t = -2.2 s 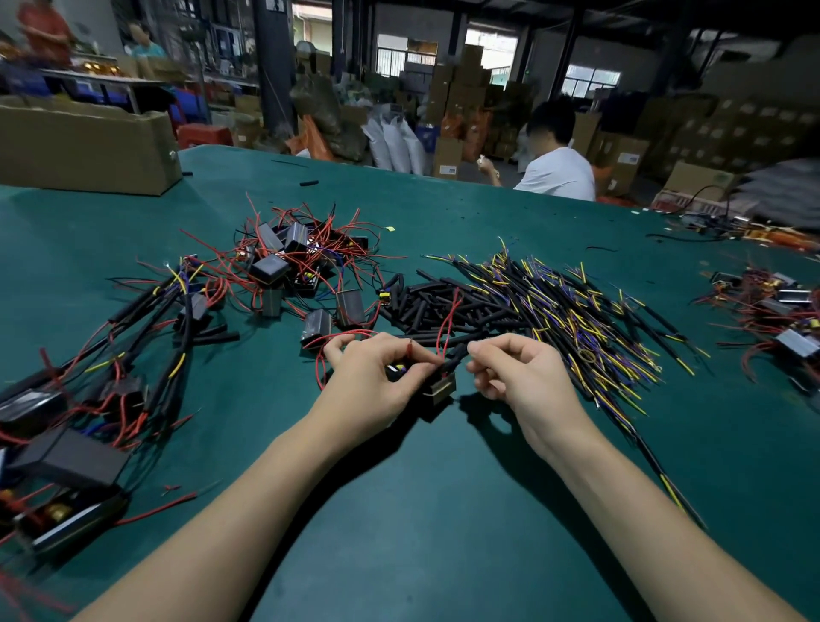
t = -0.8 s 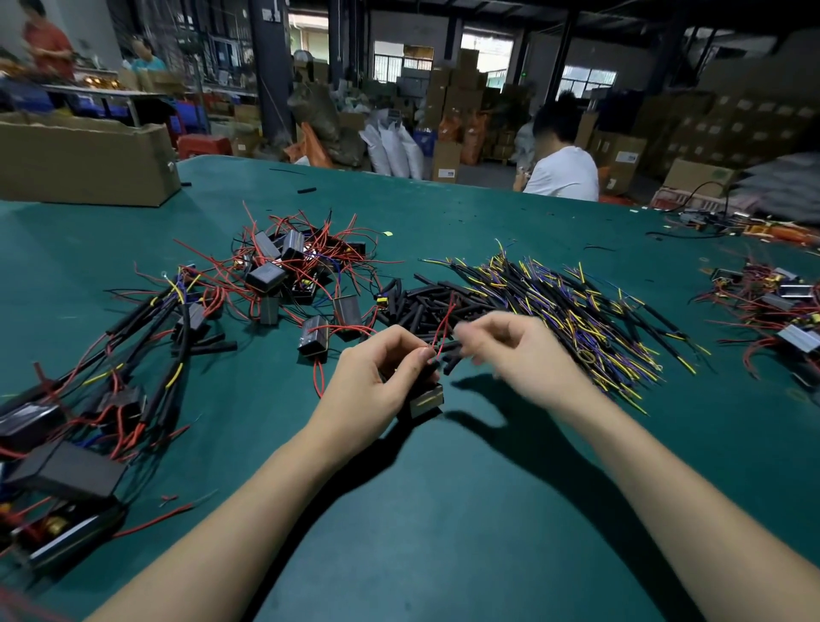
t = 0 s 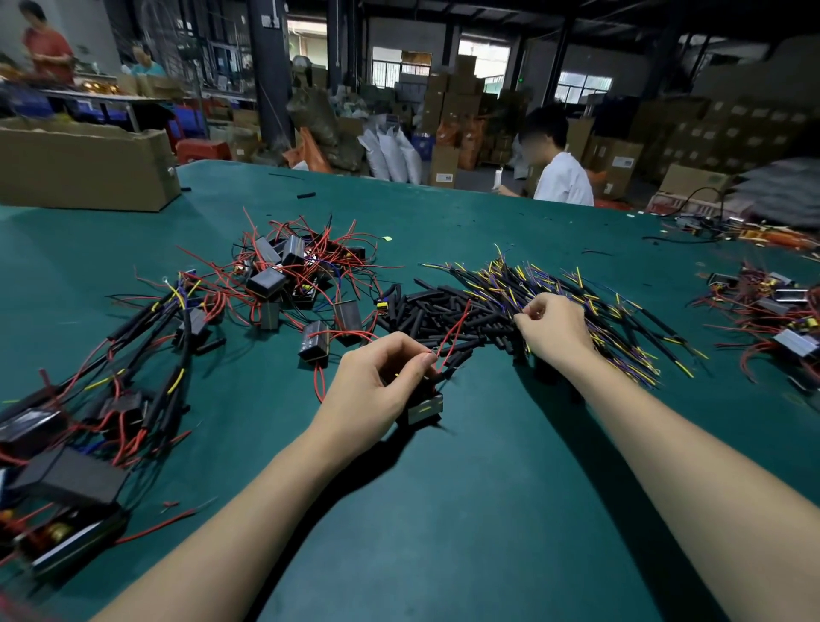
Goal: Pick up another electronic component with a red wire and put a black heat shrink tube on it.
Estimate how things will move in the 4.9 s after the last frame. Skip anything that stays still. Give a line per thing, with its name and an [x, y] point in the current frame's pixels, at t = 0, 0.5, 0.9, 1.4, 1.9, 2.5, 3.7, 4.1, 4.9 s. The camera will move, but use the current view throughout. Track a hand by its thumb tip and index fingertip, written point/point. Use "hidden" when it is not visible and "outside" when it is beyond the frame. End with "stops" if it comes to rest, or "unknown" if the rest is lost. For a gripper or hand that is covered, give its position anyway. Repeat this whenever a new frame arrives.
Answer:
black cable with yellow and blue wires: [520, 315] [522, 277] [494, 338] [492, 352] [496, 353] [538, 388] [494, 382] [493, 380] [496, 390]
left hand: [429, 355]/[432, 369] [429, 357]/[437, 371] [415, 351]/[429, 361] [412, 347]/[429, 355] [412, 348]/[428, 356] [418, 353]/[433, 359] [434, 365]/[442, 368] [439, 370]/[439, 376] [443, 376]/[442, 378]
right hand: [521, 316]/[519, 321] [511, 246]/[499, 250] [526, 321]/[524, 325] [521, 337]/[529, 344] [526, 334]/[528, 342] [510, 336]/[496, 338] [446, 374]/[444, 377] [446, 374]/[446, 380] [465, 346]/[463, 345]

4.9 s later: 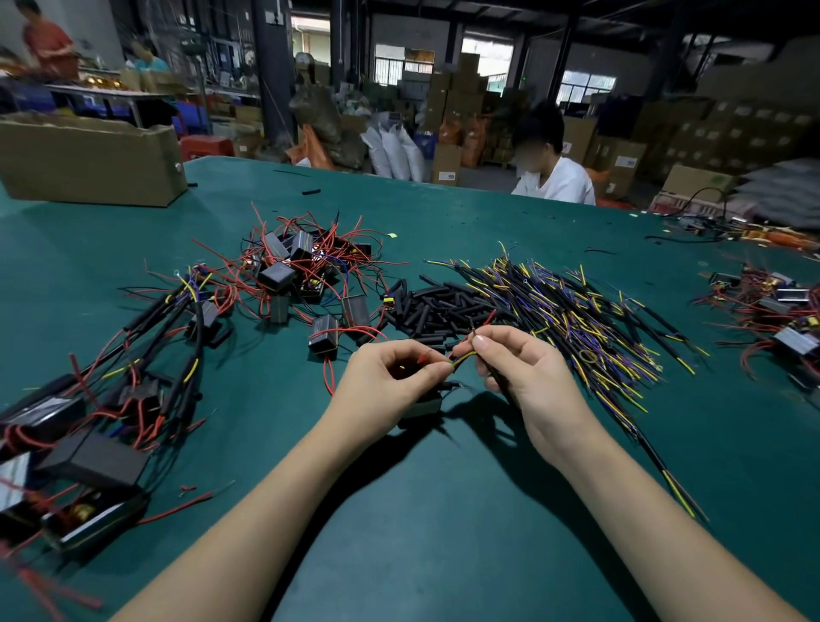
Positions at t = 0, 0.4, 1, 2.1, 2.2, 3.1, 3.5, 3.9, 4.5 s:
black heat shrink tube: hidden [447, 384] [448, 384] [445, 390] [445, 391] [431, 382] [425, 379] hidden hidden
black cable with yellow and blue wires: [502, 382] [531, 360] [503, 370] [500, 369] [500, 370] [503, 369] [502, 373] [503, 368] [486, 385]
left hand: [450, 368]/[450, 370] [431, 349]/[430, 355] [444, 356]/[447, 360] [445, 350]/[447, 367] [442, 353]/[445, 369] [451, 365]/[447, 362] [461, 372]/[452, 369] [458, 359]/[448, 370] [449, 364]/[447, 377]
right hand: [472, 339]/[470, 338] [490, 345]/[488, 348] [458, 355]/[454, 361] [453, 362]/[451, 366] [452, 363]/[451, 369] [461, 362]/[457, 368] [460, 365]/[458, 373] [459, 365]/[457, 372] [465, 367]/[465, 378]

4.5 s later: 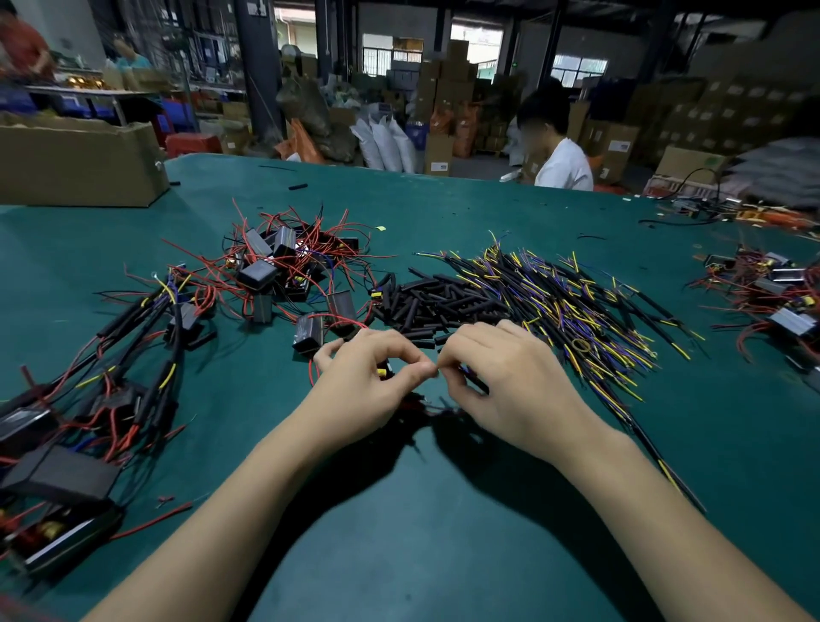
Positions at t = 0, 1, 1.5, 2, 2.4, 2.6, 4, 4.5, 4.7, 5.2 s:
black electronic component with red wires: [409, 408] [389, 414] [390, 417] [376, 417] hidden hidden [392, 417] [386, 414] [391, 411] [394, 414]
black cable with yellow and blue wires: [474, 380] [478, 377] [478, 376] [471, 385] [488, 371] [488, 367] [479, 367] [478, 367] [491, 363] [491, 362]
left hand: [436, 359]/[434, 373] [440, 359]/[437, 375] [438, 349]/[436, 368] [437, 361]/[435, 377] [442, 363]/[436, 364] [441, 365]/[434, 362] [441, 354]/[433, 338] [429, 345]/[433, 346] stops
right hand: [452, 362]/[452, 373] [447, 366]/[447, 368] [447, 365]/[444, 366] [441, 357]/[437, 364] [445, 357]/[441, 366] [445, 356]/[440, 363] [448, 353]/[445, 365] [443, 355]/[438, 364] [445, 344]/[439, 355] [441, 345]/[442, 356]

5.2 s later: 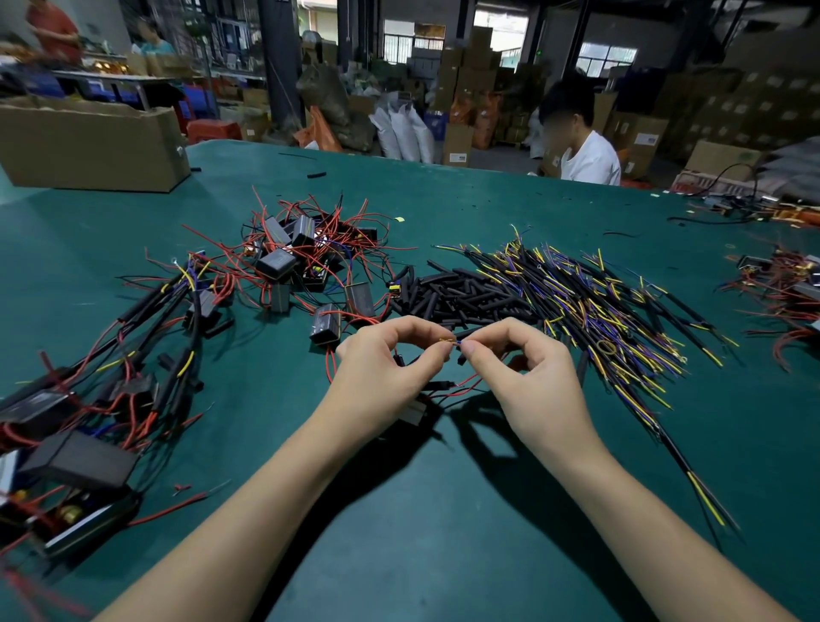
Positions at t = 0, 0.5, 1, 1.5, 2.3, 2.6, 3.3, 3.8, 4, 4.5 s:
black cable with yellow and blue wires: [515, 363] [503, 370] [503, 371] [509, 371] [506, 373] [504, 367] [505, 366] [500, 368] [496, 383] [500, 368]
left hand: [455, 340]/[459, 343] [448, 342]/[453, 348] [464, 391]/[458, 373] [443, 356]/[449, 350] [450, 338]/[451, 357] [448, 336]/[449, 350] [444, 336]/[446, 343] [452, 362]/[440, 362] [457, 356]/[447, 371] [446, 371]/[438, 372]
right hand: [463, 343]/[464, 355] [458, 354]/[455, 363] [462, 354]/[459, 363] [458, 351]/[458, 363] [454, 352]/[446, 349] [453, 352]/[449, 351] [457, 354]/[458, 359] [454, 358]/[454, 363] [460, 359]/[460, 363] [458, 364]/[460, 373]

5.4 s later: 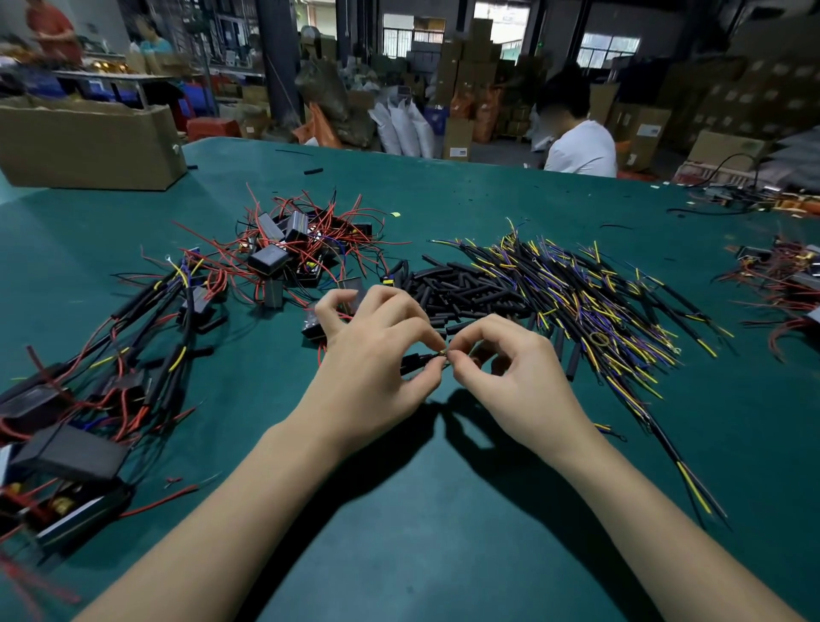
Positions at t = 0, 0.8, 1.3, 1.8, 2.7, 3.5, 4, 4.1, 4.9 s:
left hand: [449, 361]/[441, 355] [439, 358]/[438, 355] [449, 358]/[448, 344] [443, 359]/[445, 355] [426, 362]/[431, 354] [443, 361]/[451, 358] [444, 360]/[439, 352] [440, 364]/[434, 353] [444, 358]/[440, 351]
right hand: [450, 355]/[450, 362] [453, 354]/[453, 360] [453, 355]/[453, 361] [455, 353]/[454, 360] [450, 361]/[449, 364] [460, 370]/[465, 368] [467, 359]/[475, 357] [466, 360]/[473, 360] [453, 353]/[457, 362]

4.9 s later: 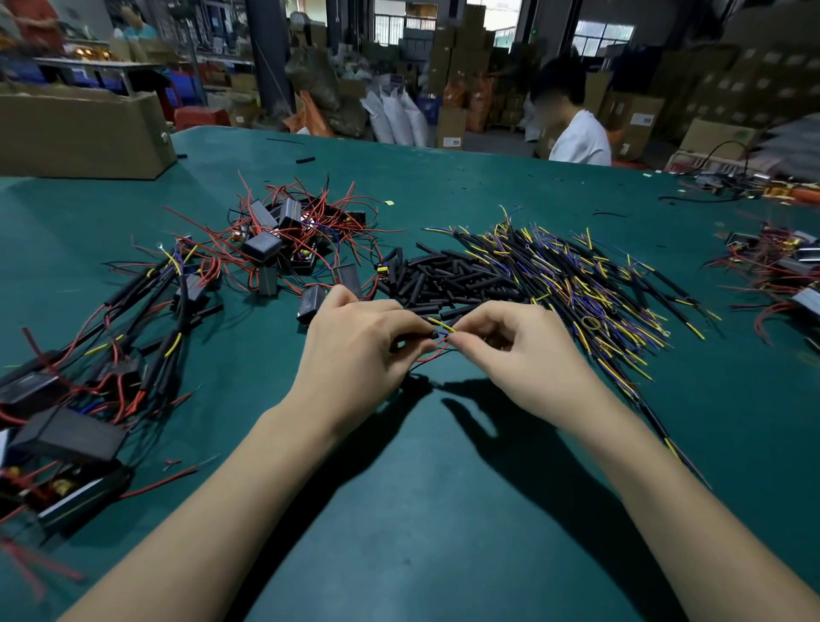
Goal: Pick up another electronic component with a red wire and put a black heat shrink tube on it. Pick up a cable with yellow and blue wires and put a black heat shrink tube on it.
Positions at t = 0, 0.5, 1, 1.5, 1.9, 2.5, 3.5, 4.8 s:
black electronic component with red wires: hidden hidden hidden [393, 373] [394, 373] [399, 384] [370, 309] [54, 441]
black heat shrink tube: [418, 336] [423, 346] [432, 342] [447, 346] [450, 347] [446, 347] [416, 230] hidden
black cable with yellow and blue wires: [497, 344] [496, 349] [514, 372] [506, 358] [507, 350] [506, 342] [500, 217] [121, 317]
left hand: [438, 341]/[434, 334] [431, 350]/[440, 342] [444, 345]/[453, 340] [436, 327]/[433, 313] [417, 333]/[422, 336] [440, 344]/[447, 339] [342, 283]/[366, 269] unknown
right hand: [447, 336]/[451, 345] [452, 341]/[457, 358] [464, 332]/[459, 339] [460, 334]/[458, 343] [465, 336]/[460, 343] [456, 341]/[461, 341] [441, 220]/[437, 212] [203, 192]/[185, 186]

